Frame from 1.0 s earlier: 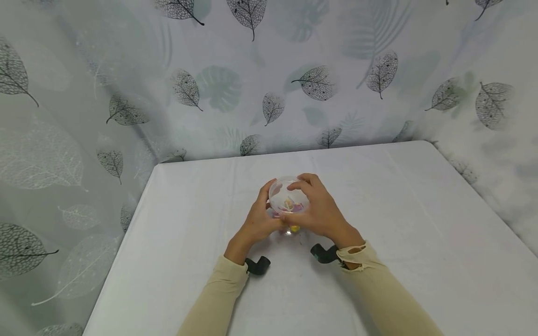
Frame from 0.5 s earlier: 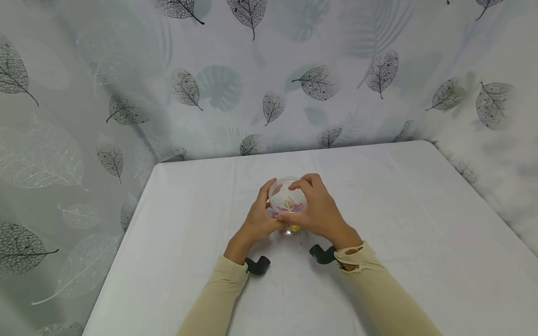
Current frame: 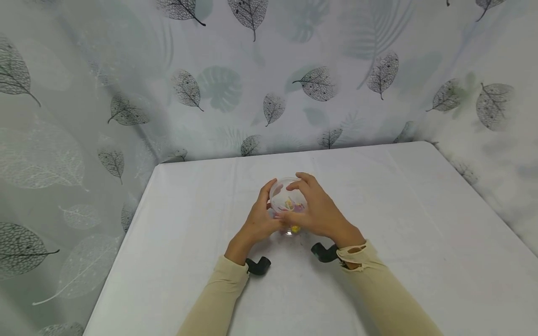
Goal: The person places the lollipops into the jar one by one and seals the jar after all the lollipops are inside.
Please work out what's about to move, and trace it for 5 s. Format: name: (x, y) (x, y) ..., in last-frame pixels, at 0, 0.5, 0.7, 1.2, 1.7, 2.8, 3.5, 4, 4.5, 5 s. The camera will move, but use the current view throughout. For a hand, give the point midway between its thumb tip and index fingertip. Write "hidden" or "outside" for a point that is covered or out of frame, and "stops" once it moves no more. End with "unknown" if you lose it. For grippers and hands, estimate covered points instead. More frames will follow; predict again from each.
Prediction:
right hand: (286, 203) (288, 192) (292, 193) (289, 196) (288, 197) stops

